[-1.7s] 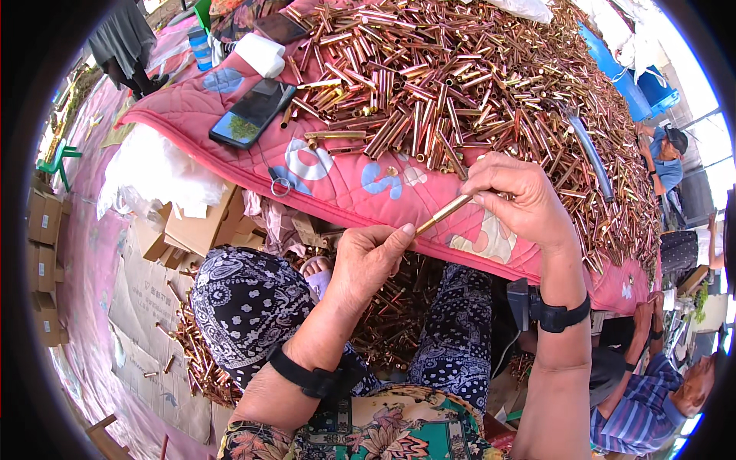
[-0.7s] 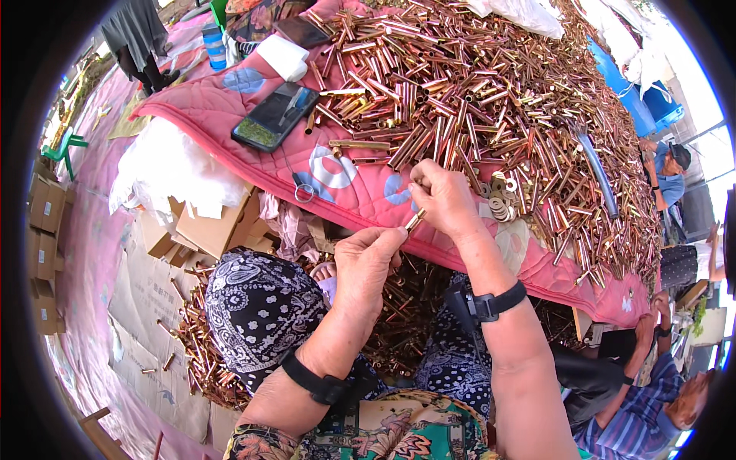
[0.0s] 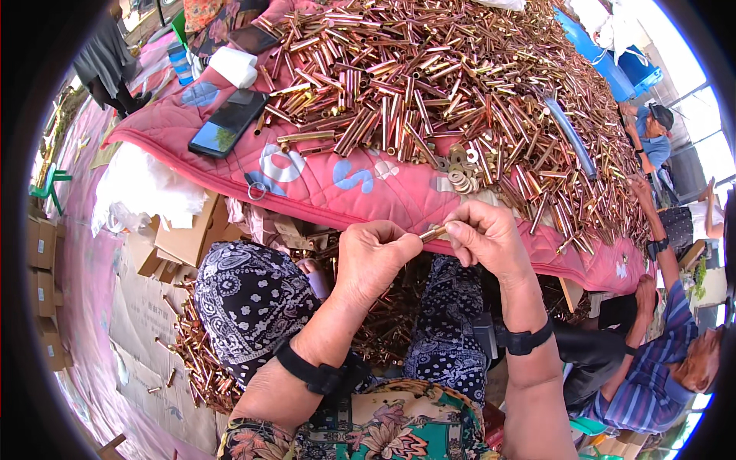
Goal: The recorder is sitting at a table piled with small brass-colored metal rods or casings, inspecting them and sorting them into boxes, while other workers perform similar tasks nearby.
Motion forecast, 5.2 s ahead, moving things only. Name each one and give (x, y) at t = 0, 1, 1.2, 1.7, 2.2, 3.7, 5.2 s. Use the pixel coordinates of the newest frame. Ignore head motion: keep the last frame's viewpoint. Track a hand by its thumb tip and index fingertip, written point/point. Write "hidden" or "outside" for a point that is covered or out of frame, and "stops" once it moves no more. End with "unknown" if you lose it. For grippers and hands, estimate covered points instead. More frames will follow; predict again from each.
brass sleeve anchor bolt: (428, 236) (437, 246) (433, 248) (413, 253) hidden hidden hidden
brass sleeve tube: hidden hidden hidden hidden (383, 212) (383, 231) (393, 224)
left hand: (410, 241)/(408, 249) (423, 253)/(414, 252) (419, 255)/(410, 255) (409, 259)/(397, 254) (384, 207)/(389, 200) (386, 218)/(393, 228) (398, 210)/(406, 222)
right hand: (450, 225)/(448, 232) (465, 226)/(457, 241) (449, 231)/(445, 247) (439, 191)/(447, 201) (397, 227)/(409, 222) (513, 121)/(514, 121) (467, 171)/(450, 159)

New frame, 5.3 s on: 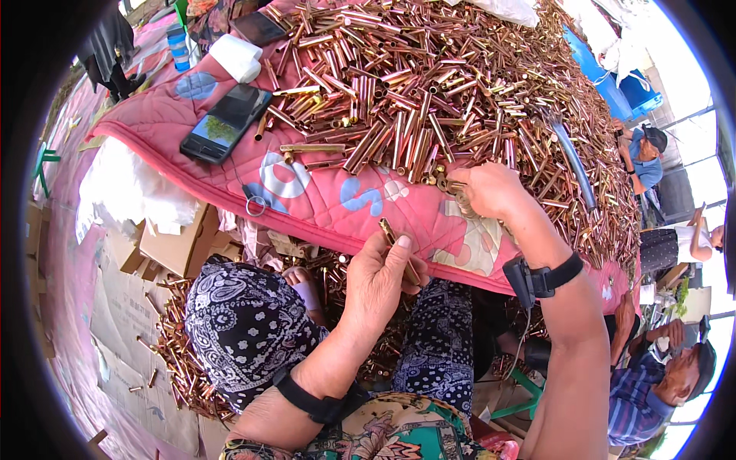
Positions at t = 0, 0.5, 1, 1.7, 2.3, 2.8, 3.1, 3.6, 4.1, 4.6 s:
brass sleeve tube: (398, 251) (377, 238) (404, 251) (399, 246) (454, 250) (447, 262) (443, 271) (438, 275) hidden hidden
brass threaded bolt: (455, 183) (432, 270) (416, 269) (402, 240) (461, 247) hidden hidden hidden hidden hidden
left hand: (404, 236)/(411, 246) (370, 223)/(387, 229) (407, 244)/(421, 250) (396, 244)/(415, 255) (442, 251)/(441, 274) (436, 267)/(425, 265) (429, 274)/(418, 272) (421, 278)/(410, 278) (431, 273)/(421, 253) (440, 246)/(441, 221)
right hand: (473, 196)/(456, 182) (449, 280)/(439, 255) (434, 269)/(430, 253) (432, 182)/(436, 178) (476, 243)/(471, 226) (473, 245)/(464, 261) (461, 265)/(456, 267) (458, 268)/(451, 269) (496, 197)/(501, 186) (458, 222)/(461, 214)

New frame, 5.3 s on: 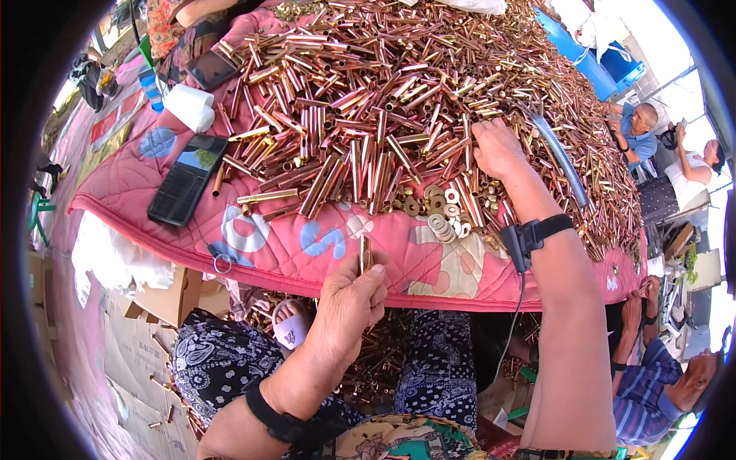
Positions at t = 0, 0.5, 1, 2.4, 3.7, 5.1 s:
brass sleeve tube: (366, 258) (362, 255) (363, 254) (343, 245) (377, 241) (425, 278)
brass threaded bolt: hidden hidden (423, 209) (386, 277) hidden hidden
left hand: (384, 270)/(391, 263) (380, 265)/(386, 257) (380, 264)/(386, 256) (338, 233)/(356, 234) (366, 244)/(387, 263) (417, 263)/(417, 294)
right hand: (482, 148)/(479, 137) (510, 153)/(515, 147) (437, 209)/(436, 203) (399, 294)/(389, 265) (403, 218)/(406, 213) (454, 267)/(454, 260)

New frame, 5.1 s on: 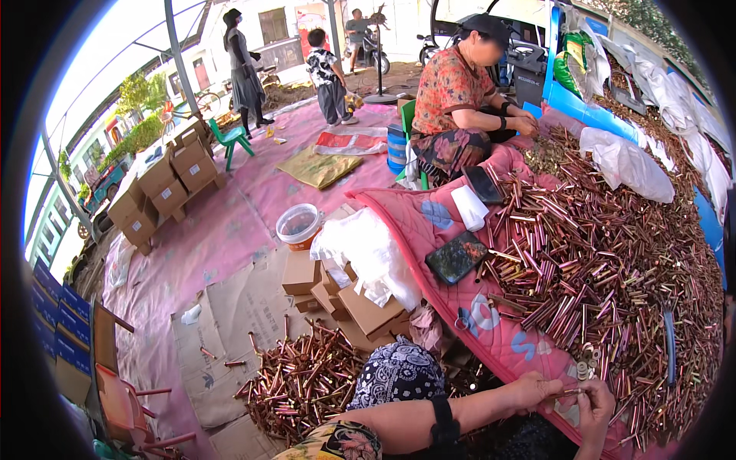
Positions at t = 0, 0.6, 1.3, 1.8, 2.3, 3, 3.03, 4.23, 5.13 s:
brass sleeve tube: (561, 393) (557, 409) hidden hidden hidden hidden hidden (552, 411) hidden
left hand: (563, 382)/(547, 405) (566, 400)/(540, 422) (563, 397)/(547, 399) (569, 405)/(546, 404) (565, 415)/(548, 415) (563, 414)/(542, 404) (562, 412)/(541, 404) (552, 410)/(533, 410) (548, 393)/(555, 382)
right hand: (582, 390)/(583, 388) (582, 414)/(586, 405) (583, 399)/(582, 393) (585, 407)/(580, 401) (580, 414)/(573, 417) (581, 400)/(573, 405) (581, 399)/(573, 404) (567, 408)/(558, 416) (578, 339)/(585, 344)

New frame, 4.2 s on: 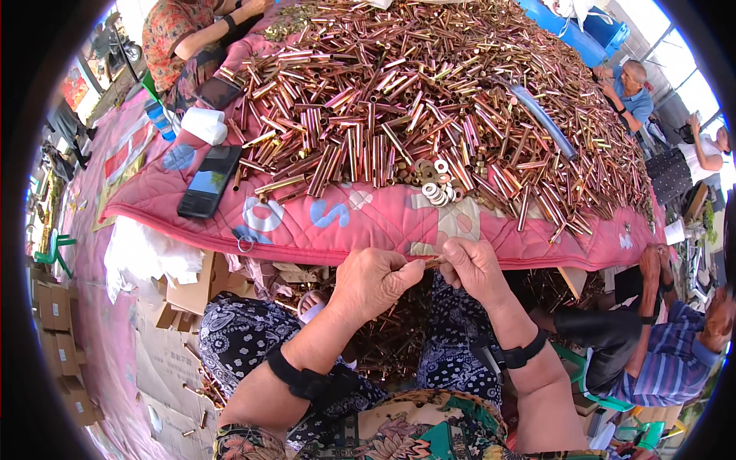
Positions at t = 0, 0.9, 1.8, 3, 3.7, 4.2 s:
brass sleeve tube: hidden hidden (359, 215) (362, 219) (364, 217) (373, 216)
brass threaded bolt: hidden hidden hidden (409, 194) (462, 197) (463, 207)
left hand: (421, 266)/(405, 273) (400, 249)/(399, 232) (377, 218)/(381, 218) (377, 224)/(386, 220) (376, 223)/(385, 219) (390, 223)/(393, 219)
right hand: (440, 251)/(441, 263) (408, 164)/(423, 165) (435, 96)/(432, 92) (411, 201)/(412, 191) (472, 201)/(467, 198) (475, 210)/(471, 209)

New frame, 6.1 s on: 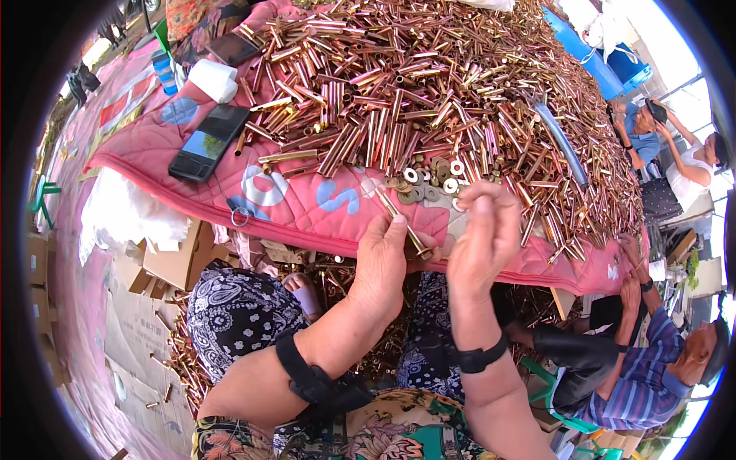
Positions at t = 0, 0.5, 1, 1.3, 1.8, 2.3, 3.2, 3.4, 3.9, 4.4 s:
brass sleeve tube: (397, 217) (414, 224) (425, 224) (444, 228) (450, 251) (451, 248) (457, 257) (455, 255) (455, 255) (440, 263)
left hand: (404, 219)/(415, 222) (408, 223)/(415, 235) (423, 218)/(433, 238) (436, 230)/(443, 247) (450, 255)/(440, 246) (448, 256)/(438, 251) (443, 259)/(437, 254) (440, 258)/(435, 253) (438, 259)/(436, 252) (436, 270)/(428, 258)
right hand: (468, 204)/(473, 190) (457, 192)/(450, 185) (458, 194)/(456, 190) (466, 221)/(464, 218) (477, 229)/(470, 223) (474, 232)/(467, 225) (474, 240)/(467, 236) (473, 243)/(465, 234) (472, 244)/(461, 241) (460, 252)/(457, 273)

